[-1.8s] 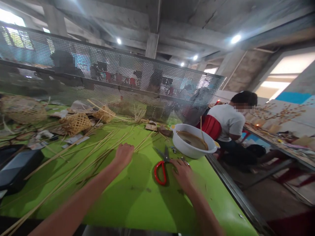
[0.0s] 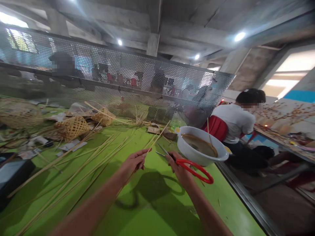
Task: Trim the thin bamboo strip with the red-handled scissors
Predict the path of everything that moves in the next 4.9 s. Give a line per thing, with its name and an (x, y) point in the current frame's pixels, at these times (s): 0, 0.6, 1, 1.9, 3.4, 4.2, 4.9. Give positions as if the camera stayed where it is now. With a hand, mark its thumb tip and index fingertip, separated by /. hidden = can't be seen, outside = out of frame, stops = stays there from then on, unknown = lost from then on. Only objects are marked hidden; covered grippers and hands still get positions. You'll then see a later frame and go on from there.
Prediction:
red-handled scissors: (181, 163) (178, 171) (178, 173) (176, 176) (180, 171) (179, 173) (182, 170)
thin bamboo strip: (143, 156) (142, 164) (141, 166) (140, 167) (141, 168) stops
left hand: (148, 155)/(151, 150) (149, 158)/(154, 153) (149, 158)/(154, 154) (149, 158)/(154, 154) (149, 160)/(154, 154) stops
right hand: (168, 156)/(167, 159) (165, 161)/(165, 167) (165, 162)/(165, 169) (163, 164)/(164, 170) (165, 164)/(165, 169) stops

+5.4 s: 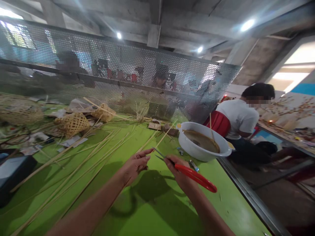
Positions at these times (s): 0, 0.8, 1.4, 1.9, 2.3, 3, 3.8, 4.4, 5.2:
red-handled scissors: (181, 168) (175, 160) (178, 166) (178, 166) (181, 163) (180, 164) (177, 167) (176, 167) (176, 170)
thin bamboo strip: (141, 167) (137, 165) (136, 170) (136, 169) (137, 169) (140, 165) (143, 160) (142, 164) (134, 172)
right hand: (167, 159)/(167, 164) (161, 154)/(162, 160) (163, 159)/(163, 163) (163, 159)/(163, 164) (165, 157)/(165, 163) (164, 158)/(165, 164) (162, 159)/(162, 163) (161, 160)/(162, 165) (162, 160)/(163, 166)

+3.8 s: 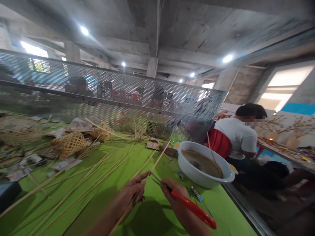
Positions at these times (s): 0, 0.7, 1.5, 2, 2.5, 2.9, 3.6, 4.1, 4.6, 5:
red-handled scissors: (178, 196) (177, 197) (177, 201) (180, 195) (176, 201) (180, 194) (186, 193) (195, 190) (186, 195) (181, 201)
thin bamboo strip: (140, 187) (139, 192) (129, 203) (128, 202) (128, 202) (128, 202) (154, 196) (150, 190) (146, 186) (145, 188)
left hand: (146, 182)/(150, 174) (147, 184)/(151, 178) (147, 184)/(150, 176) (147, 182)/(150, 174) (146, 182)/(150, 174) (147, 182)/(150, 174) (158, 201)/(160, 185) (153, 189)/(156, 182) (150, 185)/(154, 178) (149, 184)/(152, 178)
right hand: (161, 185)/(161, 191) (160, 187)/(161, 194) (161, 188)/(163, 195) (162, 186)/(163, 193) (160, 189)/(160, 195) (162, 186)/(162, 194) (166, 182)/(165, 180) (175, 175)/(175, 176) (166, 183)/(167, 189) (163, 188)/(164, 194)

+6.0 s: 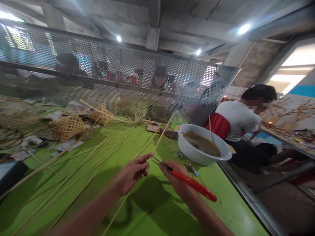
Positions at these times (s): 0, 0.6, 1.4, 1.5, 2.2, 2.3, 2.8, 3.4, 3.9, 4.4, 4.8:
red-handled scissors: (179, 175) (173, 185) (174, 181) (176, 177) (180, 174) (180, 175) (175, 182) (176, 179) (182, 173) (176, 180) (178, 176)
right hand: (162, 165)/(163, 170) (160, 168)/(159, 169) (162, 166)/(160, 167) (164, 164)/(162, 164) (166, 162)/(164, 163) (166, 162)/(164, 162) (162, 165)/(161, 166) (163, 164)/(162, 165) (168, 161)/(166, 161) (165, 164)/(163, 164) (167, 162)/(165, 162)

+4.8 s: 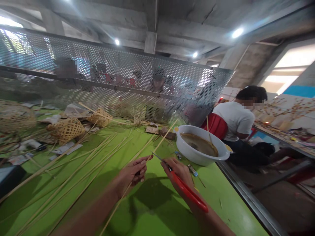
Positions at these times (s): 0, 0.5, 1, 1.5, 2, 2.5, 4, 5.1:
red-handled scissors: (177, 177) (178, 174) (181, 170) (177, 175) (181, 170) (194, 164) (173, 180) (191, 165)
thin bamboo strip: (141, 170) (141, 170) (141, 170) (141, 168) (153, 178) (155, 171) (149, 161) (173, 153)
left hand: (145, 163)/(151, 157) (146, 163)/(151, 157) (147, 164)/(151, 158) (146, 163)/(150, 157) (158, 177)/(154, 180) (154, 174)/(157, 175) (148, 166)/(152, 159) (156, 174)/(156, 173)
right hand: (165, 163)/(164, 163) (164, 163)/(163, 164) (164, 162)/(166, 168) (159, 168)/(161, 174) (162, 163)/(163, 163) (177, 154)/(175, 156) (158, 170)/(160, 176) (173, 156)/(170, 157)

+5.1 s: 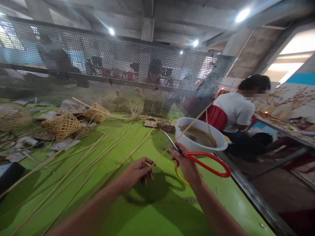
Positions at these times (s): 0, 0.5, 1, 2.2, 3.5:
red-handled scissors: (188, 157) (176, 167) (178, 164) (186, 159) (177, 166)
thin bamboo strip: (171, 146) (154, 141) (152, 146) (160, 150) (150, 132)
left hand: (154, 167)/(154, 166) (147, 159)/(151, 153) (146, 159)/(150, 152) (150, 162)/(154, 160) (141, 155)/(144, 150)
right hand: (170, 149)/(168, 150) (159, 160)/(161, 164) (160, 159)/(161, 164) (167, 151)/(168, 154) (165, 158)/(164, 156)

